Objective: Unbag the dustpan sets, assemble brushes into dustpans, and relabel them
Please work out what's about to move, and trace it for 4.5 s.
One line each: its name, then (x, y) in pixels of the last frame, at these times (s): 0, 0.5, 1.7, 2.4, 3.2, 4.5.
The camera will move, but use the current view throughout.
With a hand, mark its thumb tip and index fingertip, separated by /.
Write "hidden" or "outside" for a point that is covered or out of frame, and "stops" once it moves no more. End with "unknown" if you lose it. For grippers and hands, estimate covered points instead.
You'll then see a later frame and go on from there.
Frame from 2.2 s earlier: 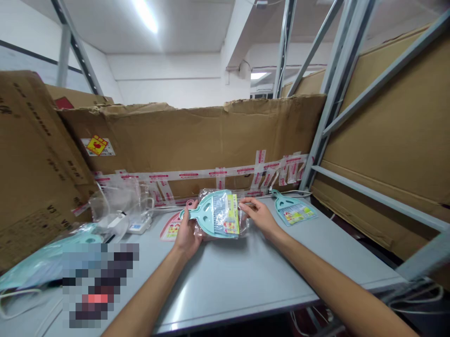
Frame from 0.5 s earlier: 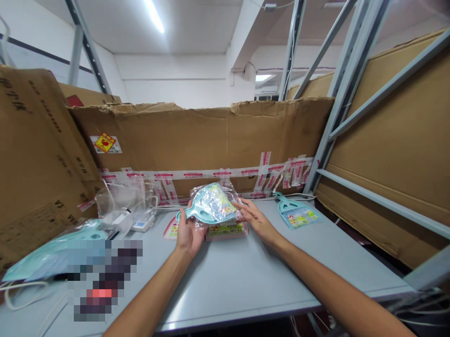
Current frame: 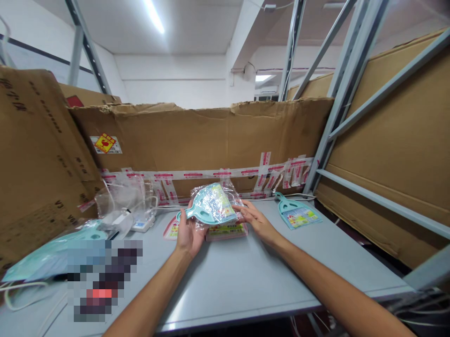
teal dustpan set in clear bag: (213, 205) (214, 206) (233, 250) (267, 214) (263, 217) (263, 217)
left hand: (184, 207)/(191, 198) (186, 207)/(191, 198) (212, 215)/(220, 210) (216, 227)/(218, 228) (211, 222)/(213, 226) (150, 205)/(149, 203)
right hand: (242, 210)/(231, 206) (243, 208)/(233, 204) (239, 221)/(231, 214) (269, 201)/(271, 203) (287, 197)/(288, 197) (306, 207)/(303, 207)

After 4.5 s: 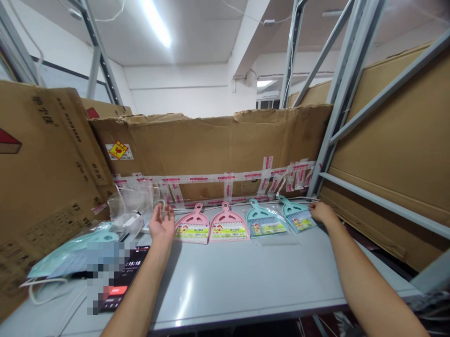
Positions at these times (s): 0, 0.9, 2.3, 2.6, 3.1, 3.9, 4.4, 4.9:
teal dustpan and brush set: (298, 215) (308, 210) (258, 254) (251, 251) (250, 237) (249, 248) (252, 238) (243, 216)
clear plastic bag: hidden hidden (195, 252) (204, 261) (208, 246) (210, 255) (221, 241) (224, 224)
left hand: (159, 207)/(158, 206) (199, 212)/(192, 207) (204, 224)/(196, 230) (216, 224)/(214, 218) (199, 210)/(211, 213) (216, 216)/(232, 230) (221, 223)/(227, 222) (214, 217)/(218, 212)
right hand: (310, 210)/(307, 210) (322, 201)/(318, 202) (247, 230)/(246, 233) (243, 227)/(241, 231) (249, 215)/(247, 218) (242, 223)/(244, 225) (250, 217)/(250, 217) (259, 199)/(255, 200)

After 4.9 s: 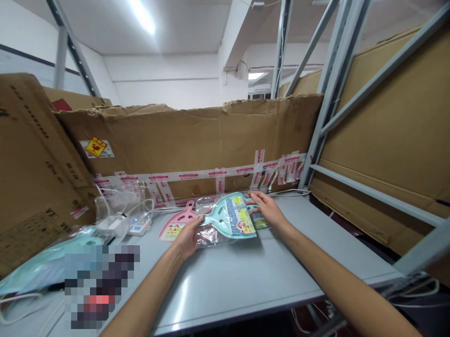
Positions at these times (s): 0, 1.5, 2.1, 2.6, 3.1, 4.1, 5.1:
teal dustpan and brush set: (232, 216) (213, 208) (215, 210) (217, 211) (215, 209) (221, 214) (255, 223)
clear plastic bag: (217, 222) (211, 212) (214, 212) (218, 214) (217, 211) (224, 216) (259, 226)
left hand: (206, 215)/(210, 210) (193, 210)/(199, 206) (188, 209)/(201, 206) (190, 209)/(198, 203) (188, 208)/(196, 201) (193, 209)/(203, 203) (191, 206)/(211, 206)
right hand: (251, 194)/(247, 195) (232, 223)/(227, 204) (242, 202)/(232, 204) (242, 203)/(234, 201) (242, 205)/(231, 203) (244, 202)/(237, 200) (262, 206)/(257, 200)

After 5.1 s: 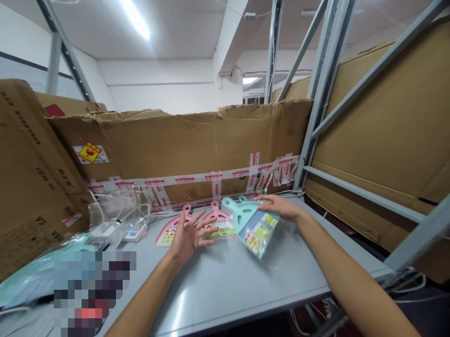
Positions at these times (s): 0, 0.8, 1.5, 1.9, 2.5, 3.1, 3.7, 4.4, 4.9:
teal dustpan and brush set: (252, 225) (289, 210) stops
pink dustpan and brush set: (219, 222) (219, 222) (219, 222) (219, 222) (222, 230) (234, 233) (229, 236) (228, 237) (231, 244)
clear plastic bag: (255, 228) (293, 215) stops
clear plastic bag: hidden (117, 206) (117, 206) (119, 209) (182, 190) (190, 195) (198, 203) (197, 204) (193, 197)
left hand: (187, 210)/(207, 210) (198, 216)/(200, 216) (146, 212)/(146, 209) (147, 214)/(147, 212) (179, 209)/(170, 206) (186, 211)/(183, 210) (196, 215)/(192, 212) (195, 220)/(196, 213) (190, 213)/(188, 210)
right hand: (258, 208)/(253, 202) (291, 193)/(294, 195) (230, 223)/(224, 222) (231, 219)/(225, 221) (233, 215)/(233, 215) (238, 211)/(240, 212) (234, 212)/(237, 213) (234, 213)/(236, 214) (233, 216)/(235, 217)

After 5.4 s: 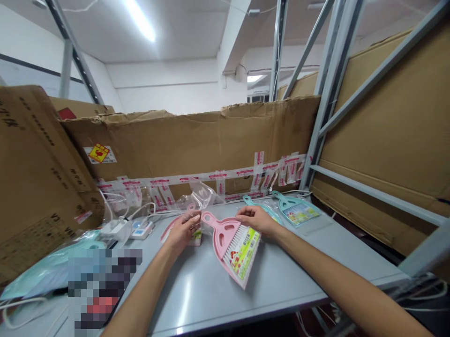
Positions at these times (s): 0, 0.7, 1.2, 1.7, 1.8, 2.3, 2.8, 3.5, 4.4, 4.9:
pink dustpan and brush set: (235, 246) (233, 254) (230, 255) (232, 242) (233, 238) (230, 239) (220, 219) (219, 212) (224, 220) (224, 219)
clear plastic bag: (197, 202) (194, 226) (191, 248) (204, 216) (206, 212) (210, 208) (207, 206) (204, 202) (206, 213) (209, 217)
right hand: (235, 218)/(237, 219) (231, 224)/(234, 225) (231, 225)/(230, 218) (235, 216)/(237, 213) (237, 213)/(239, 211) (238, 207)/(237, 210) (233, 225)/(230, 219) (232, 218)/(235, 213) (235, 219)/(233, 216) (234, 217)/(237, 193)

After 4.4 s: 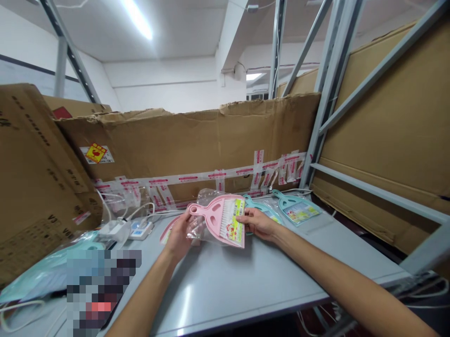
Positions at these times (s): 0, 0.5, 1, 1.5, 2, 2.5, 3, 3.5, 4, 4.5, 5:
pink dustpan and brush set: (224, 220) (223, 219) (226, 219) (225, 221) (228, 221) (224, 216) (220, 213) (212, 206) (212, 205) (217, 210) (221, 213)
clear plastic bag: (205, 213) (209, 217) (211, 223) (211, 223) (213, 224) (218, 219) (223, 212) (215, 205) (214, 204) (219, 210) (224, 213)
left hand: (192, 209)/(197, 209) (197, 211)/(198, 212) (201, 215)/(201, 211) (201, 214)/(202, 211) (202, 216)/(203, 219) (197, 213)/(199, 215) (193, 211)/(195, 211) (187, 211)/(189, 212) (186, 211)/(189, 212) (191, 211)/(193, 212) (194, 211)/(196, 212)
right hand: (235, 219)/(233, 216) (233, 217)/(237, 192) (232, 226)/(229, 205) (232, 233)/(230, 202) (234, 233)/(232, 200) (236, 216)/(237, 192) (241, 206)/(240, 196) (233, 217)/(228, 209) (233, 219)/(227, 206) (237, 210)/(233, 198) (236, 212)/(232, 199)

